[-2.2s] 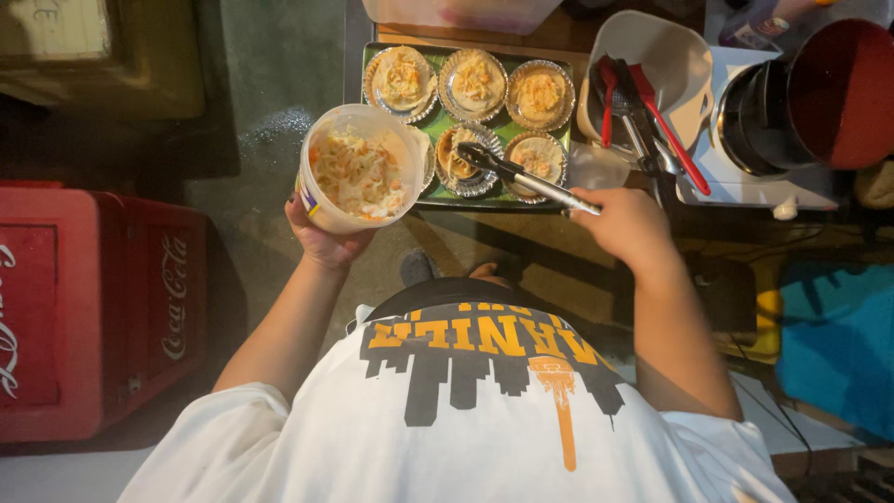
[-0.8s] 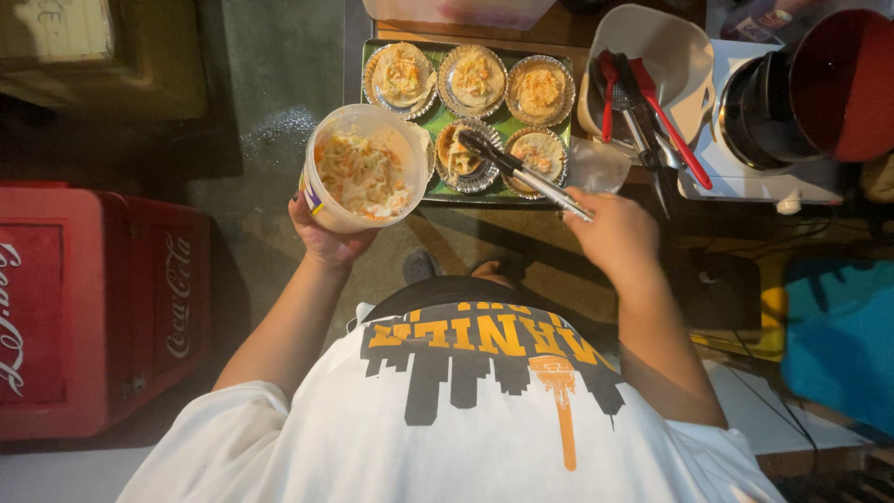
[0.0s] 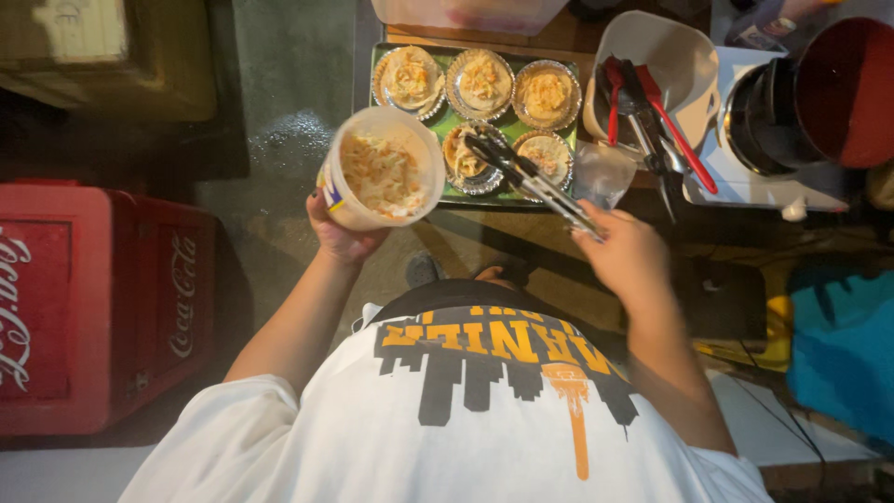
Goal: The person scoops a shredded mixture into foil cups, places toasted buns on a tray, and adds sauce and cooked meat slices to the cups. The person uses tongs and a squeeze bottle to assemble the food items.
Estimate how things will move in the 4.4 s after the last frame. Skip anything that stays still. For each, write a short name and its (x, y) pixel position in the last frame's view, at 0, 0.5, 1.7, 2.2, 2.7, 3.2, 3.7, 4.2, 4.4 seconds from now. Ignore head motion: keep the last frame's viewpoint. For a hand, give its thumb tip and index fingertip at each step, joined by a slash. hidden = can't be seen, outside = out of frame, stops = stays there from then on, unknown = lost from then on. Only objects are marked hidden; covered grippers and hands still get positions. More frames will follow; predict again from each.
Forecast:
plastic tub of coleslaw: (383, 169) (413, 188) (381, 175) (340, 174) (336, 170) (335, 171) (330, 167) (311, 171) (311, 170)
black-tipped metal tongs: (534, 183) (529, 234) (559, 215) (559, 219) (572, 214) (567, 230) (550, 218) (491, 195) (499, 199)
left hand: (315, 197)/(361, 146) (349, 192)/(399, 132) (311, 191)/(366, 151) (267, 194)/(319, 146) (260, 193)/(315, 145) (258, 194)/(309, 144) (257, 192)/(307, 143) (240, 199)/(287, 146) (239, 201)/(287, 149)
right hand: (575, 232)/(583, 201) (603, 277)/(601, 232) (590, 261)/(604, 234) (588, 265)/(598, 237) (593, 262)/(604, 245) (598, 279)/(607, 253) (581, 271)/(591, 242) (530, 244)/(533, 213) (537, 247)/(542, 216)

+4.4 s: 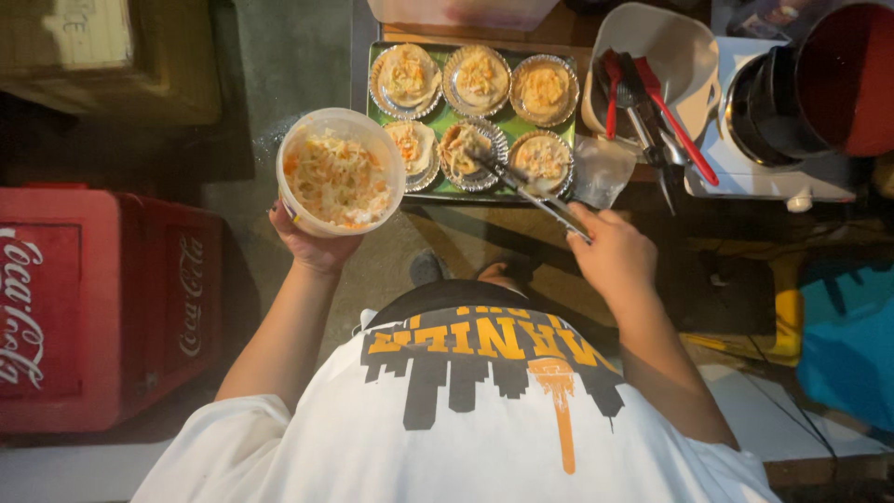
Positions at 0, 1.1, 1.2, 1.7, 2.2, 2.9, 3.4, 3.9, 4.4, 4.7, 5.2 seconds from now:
plastic tub of coleslaw: (341, 172) (353, 161) (352, 159) (372, 143) (588, 72) outside outside outside outside outside outside
black-tipped metal tongs: (528, 190) (541, 209) (586, 165) (632, 102) (638, 120) (646, 144) stops
left hand: (275, 206)/(316, 152) (285, 199)/(325, 142) (286, 196)/(323, 137) (296, 189)/(346, 130) (433, 116)/(496, 78) outside (611, 81)/(585, 25) (609, 102)/(581, 29) outside outside outside
right hand: (569, 236)/(572, 205) (547, 249)/(561, 209) (593, 220)/(613, 181) (642, 145)/(662, 135) (621, 127)/(685, 1) outside outside outside outside outside outside

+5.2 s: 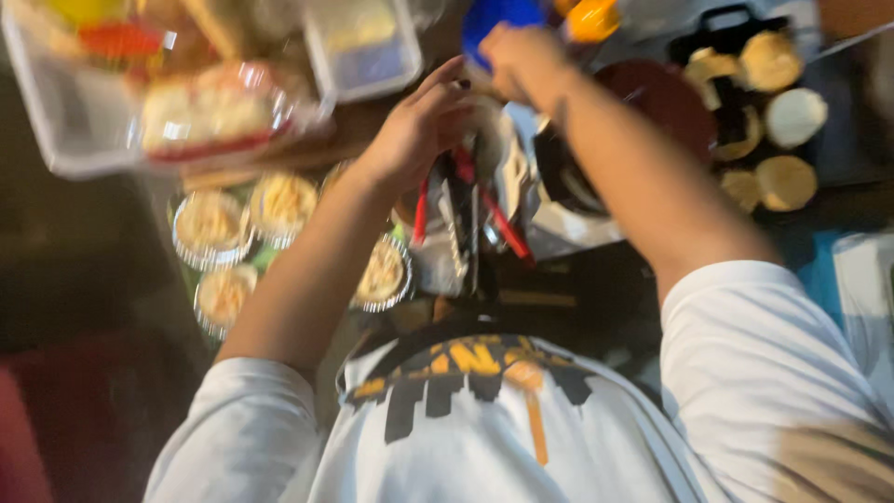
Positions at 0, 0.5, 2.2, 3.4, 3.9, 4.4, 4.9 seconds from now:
black-tipped metal tongs: (471, 224) (512, 198) hidden outside (850, 161) (789, 227) (856, 230)
blue plastic lid: (500, 22) (545, 73) (545, 73) (545, 73) (545, 73) hidden hidden
green leaf-pattern tray: outside outside outside outside (851, 412) (777, 349) (707, 357)
toasted bun: (796, 117) (796, 117) (796, 117) (796, 117) (762, 111) (645, 213) (677, 188)
left hand: (451, 91)/(459, 66) (327, 330)/(353, 299) outside (545, 404)/(537, 397) (525, 445)/(513, 447) (524, 401)/(525, 374) (477, 419)/(484, 395)
right hand: (469, 79)/(494, 58) (488, 279)/(511, 218) outside outside outside outside/(889, 242) outside

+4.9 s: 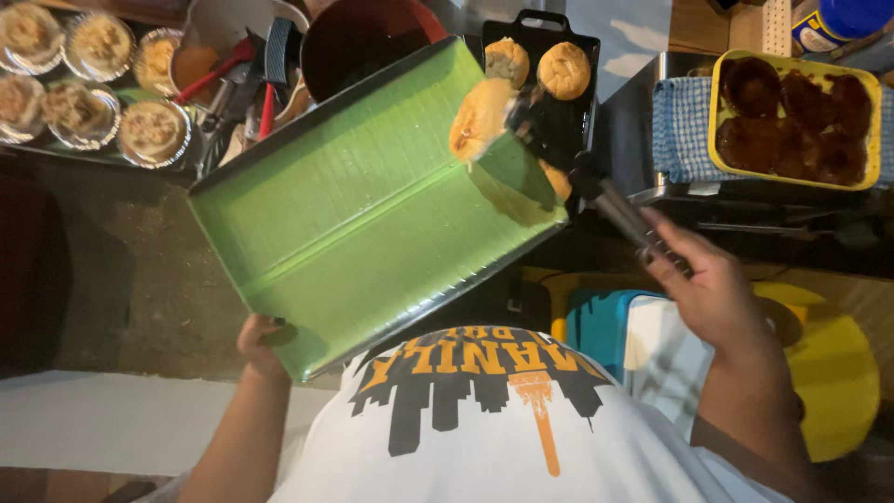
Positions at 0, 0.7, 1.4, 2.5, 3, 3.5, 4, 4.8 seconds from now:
black-tipped metal tongs: (601, 189) (558, 213) (610, 171) (589, 154) (585, 167) (586, 170) (527, 200) (476, 208)
green leaf-pattern tray: (380, 210) (379, 212) (335, 231) (298, 235) (302, 235) (299, 235) (282, 250) (354, 243)
wrinkled toasted bun: (490, 167) (490, 167) (490, 167) (490, 167) (490, 167) (490, 167) (490, 167) (406, 172)
toasted bun: (482, 120) (407, 123) (564, 116) (540, 121) stops
left hand: (265, 320)/(281, 299) (280, 315)/(294, 285) (229, 334)/(245, 315) (209, 359)/(219, 331) (216, 359)/(220, 324) (210, 363)/(219, 331) (210, 376)/(202, 370) (246, 342)/(258, 313)
right hand: (647, 258)/(651, 211) (632, 263)/(638, 209) (634, 211)/(618, 213) (620, 214)/(640, 171) (616, 212)/(636, 180) (616, 219)/(641, 181) (569, 253)/(568, 205) (564, 281)/(555, 216)

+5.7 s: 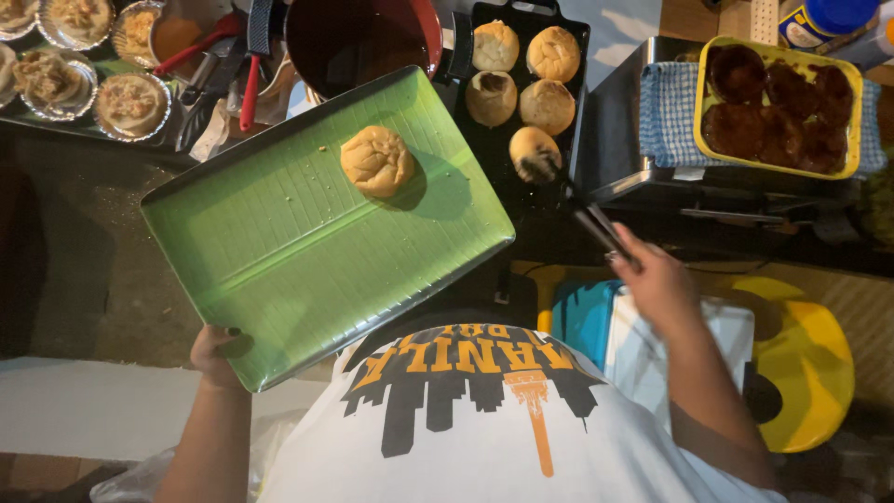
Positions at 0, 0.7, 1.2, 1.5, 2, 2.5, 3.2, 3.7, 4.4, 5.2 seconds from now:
black-tipped metal tongs: (583, 210) (519, 241) (544, 132) (586, 169) (419, 223) (546, 101) (418, 246) (572, 106) (573, 135) (582, 136)
green leaf-pattern tray: (328, 226) (349, 224) (335, 233) (332, 241) (350, 231) (349, 236) (371, 216) (360, 220) (374, 210) (364, 201)
wrinkled toasted bun: (377, 161) (382, 151) (365, 159) (361, 165) (378, 155) (381, 161) (403, 143) (390, 145) (400, 135) (390, 124)
smooth toasted bun: (535, 154) (418, 210) (404, 216) (400, 220) (417, 209) (420, 217) (438, 201) (428, 202) (440, 191) (434, 179)
toasted bun with dark spot: (492, 98) (492, 98) (492, 98) (510, 91) (328, 213) (328, 220) (342, 182) (332, 181) (342, 171) (334, 162)
toasted bun: (494, 46) (494, 46) (494, 46) (494, 46) (494, 46) (494, 46) (328, 216) (329, 216) (345, 204) (336, 186)
toasted bun: (553, 54) (553, 54) (553, 54) (553, 54) (553, 54) (553, 54) (553, 54) (553, 54) (479, 45) (321, 230)
left hand: (225, 332)/(239, 300) (248, 321)/(264, 291) (240, 343)/(251, 310) (241, 346)/(248, 311) (254, 329)/(265, 294) (252, 338)/(261, 303) (265, 317)/(281, 283) (256, 321)/(269, 285) (264, 303)/(287, 276) (268, 312)/(283, 268)
right hand: (618, 263)/(620, 225) (601, 306)/(581, 235) (581, 189)/(585, 151) (620, 211)/(601, 192) (505, 276)/(482, 219) (566, 152)/(576, 108) (510, 279)/(472, 224) (591, 154)/(618, 113) (612, 198)/(581, 167) (611, 208)/(623, 153)

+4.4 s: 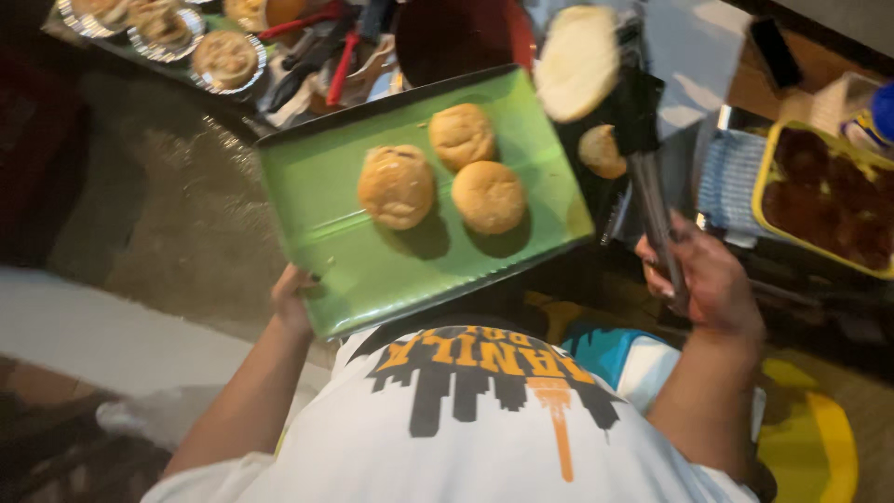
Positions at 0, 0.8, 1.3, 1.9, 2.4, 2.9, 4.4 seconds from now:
black-tipped metal tongs: (645, 168) (655, 170) (651, 188) (525, 203) (893, 317) (751, 295) (660, 183)
green leaf-pattern tray: (425, 201) (420, 190) (409, 192) (436, 196) (378, 183) (356, 116) (275, 121)
wrinkled toasted bun: (462, 136) (459, 122) (451, 126) (483, 126) (434, 105) outside hidden
smooth toasted bun: (489, 197) (489, 183) (478, 190) (505, 199) (459, 186) (415, 70) hidden
toasted bun: (397, 190) (394, 171) (381, 175) (399, 177) (337, 175) hidden hidden
toasted bun: (578, 63) (374, 210) (361, 215) (386, 221) (310, 228) (241, 146) (186, 101)
toasted bun: (602, 151) (602, 151) (635, 134) (460, 151) (363, 125) hidden hidden
left hand: (303, 268)/(329, 247) (309, 277)/(330, 238) (296, 281)/(321, 244) (319, 276)/(343, 243) (333, 241)/(353, 223) (237, 224)/(256, 200) (180, 263)/(197, 242)
right hand: (672, 236)/(645, 200) (670, 245)/(692, 194) (658, 252)/(674, 220) (607, 289)/(603, 221) (805, 381)/(873, 368) (699, 364)/(746, 346) (672, 245)/(678, 230)

